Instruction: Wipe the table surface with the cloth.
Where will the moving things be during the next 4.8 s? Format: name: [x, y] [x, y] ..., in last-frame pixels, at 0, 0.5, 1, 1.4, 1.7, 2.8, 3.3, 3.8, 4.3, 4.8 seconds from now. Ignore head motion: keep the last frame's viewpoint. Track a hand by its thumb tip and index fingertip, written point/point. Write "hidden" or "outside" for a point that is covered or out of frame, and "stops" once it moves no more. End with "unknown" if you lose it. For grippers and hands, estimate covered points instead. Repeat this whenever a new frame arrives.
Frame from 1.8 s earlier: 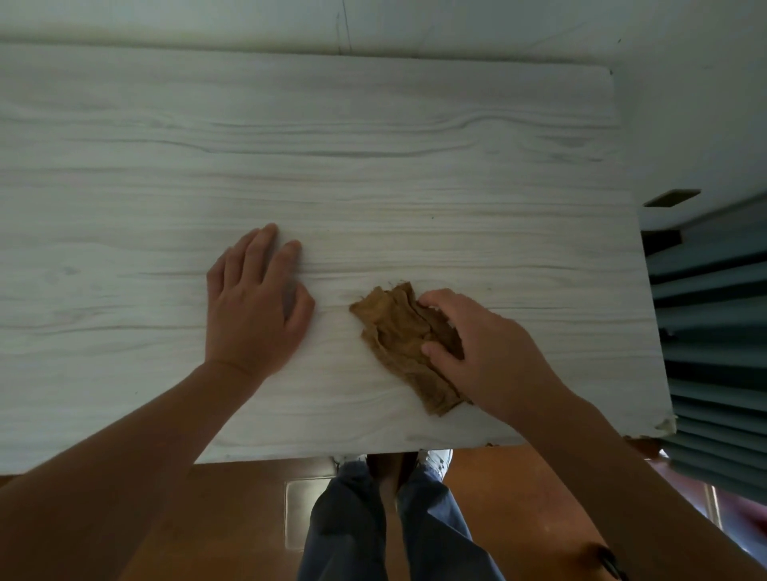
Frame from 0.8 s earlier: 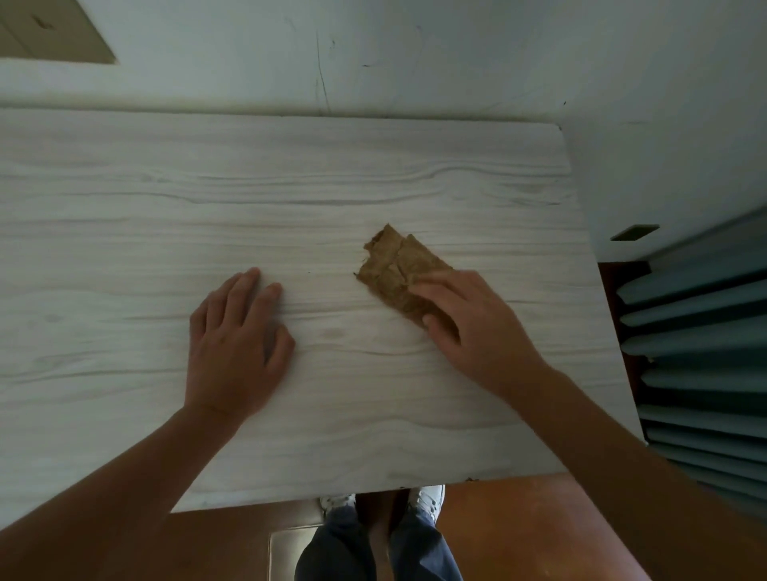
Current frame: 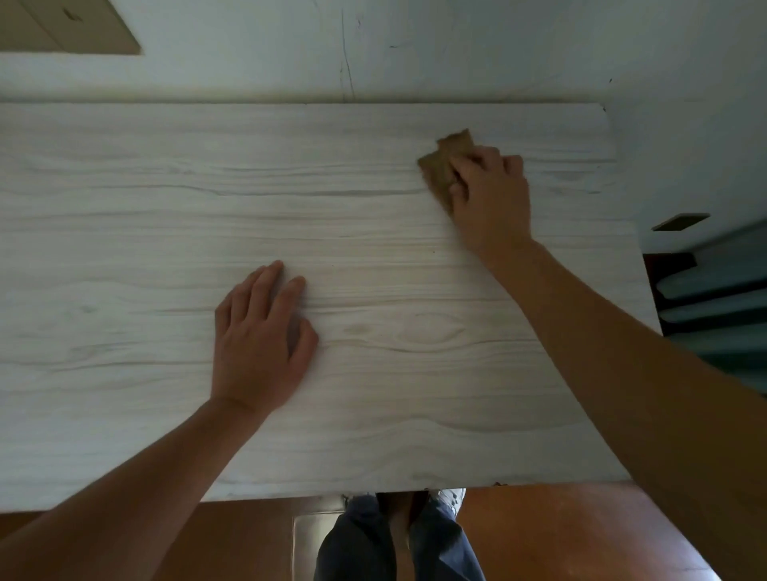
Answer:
brown cloth: [457, 177] [431, 301] [492, 227] [491, 198] [420, 244] [596, 252] [587, 155] [582, 138] [628, 323] [620, 444]
left hand: [301, 321]/[291, 281] [302, 322]/[291, 282] [303, 322]/[291, 283] [300, 320]/[291, 281] [302, 320]/[291, 282] [409, 343]/[384, 299] [494, 327]/[468, 284] [495, 321]/[469, 281] [495, 324]/[473, 282] [369, 456]/[361, 399]
right hand: [460, 185]/[457, 162] [447, 326]/[428, 294] [487, 240]/[481, 206] [487, 220]/[487, 187] [417, 286]/[404, 255] [597, 286]/[580, 250] [598, 189]/[574, 163] [592, 171]/[569, 147] [635, 367]/[614, 329] [598, 484]/[601, 433]

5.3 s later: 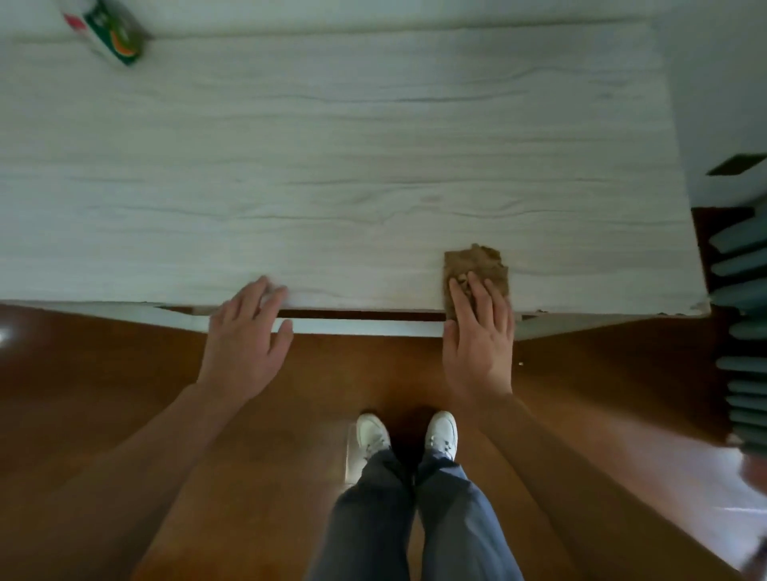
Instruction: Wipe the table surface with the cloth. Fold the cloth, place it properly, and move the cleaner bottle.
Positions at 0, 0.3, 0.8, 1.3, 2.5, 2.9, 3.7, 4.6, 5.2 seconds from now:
brown cloth: [476, 285] [414, 281] [203, 274] [82, 278] outside outside outside outside outside
left hand: [287, 324]/[281, 294] [229, 304]/[230, 285] [25, 300]/[34, 282] [18, 305]/[29, 281] outside outside outside/[0, 194] outside outside
right hand: [454, 319]/[459, 281] [396, 316]/[406, 278] [200, 308]/[213, 275] [93, 322]/[95, 284] outside outside outside/[9, 72] [19, 170]/[36, 149] [16, 181]/[23, 160]

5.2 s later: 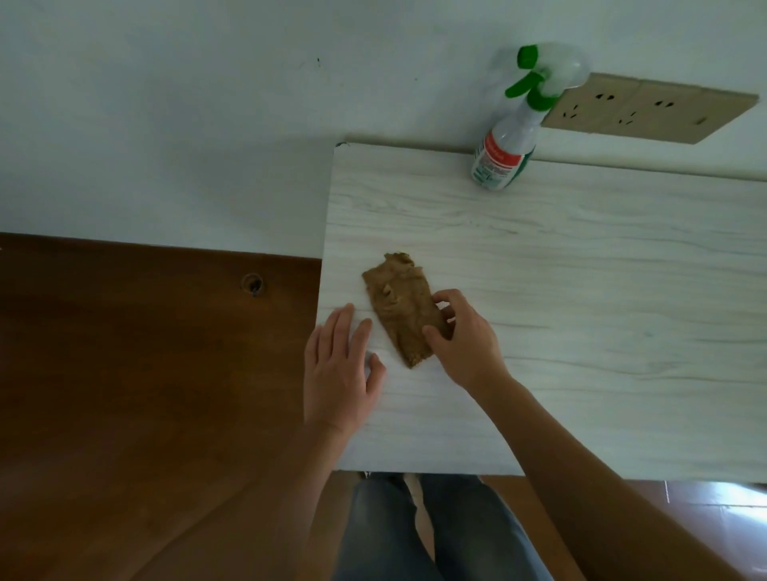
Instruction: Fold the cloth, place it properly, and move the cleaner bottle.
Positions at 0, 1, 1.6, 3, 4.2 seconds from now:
brown cloth: [406, 309] [530, 324] [602, 248] [611, 185] [611, 185]
spray cleaner bottle with green trigger: [515, 132] [515, 132] [515, 132] [515, 132] [560, 138]
left hand: [371, 353]/[361, 322] [514, 315]/[492, 286] [580, 230]/[581, 224] [507, 256]/[494, 248] [498, 325]/[471, 295]
right hand: [426, 326]/[431, 302] [587, 317]/[581, 301] [656, 226]/[660, 218] [635, 187]/[623, 176] [556, 192]/[581, 158]

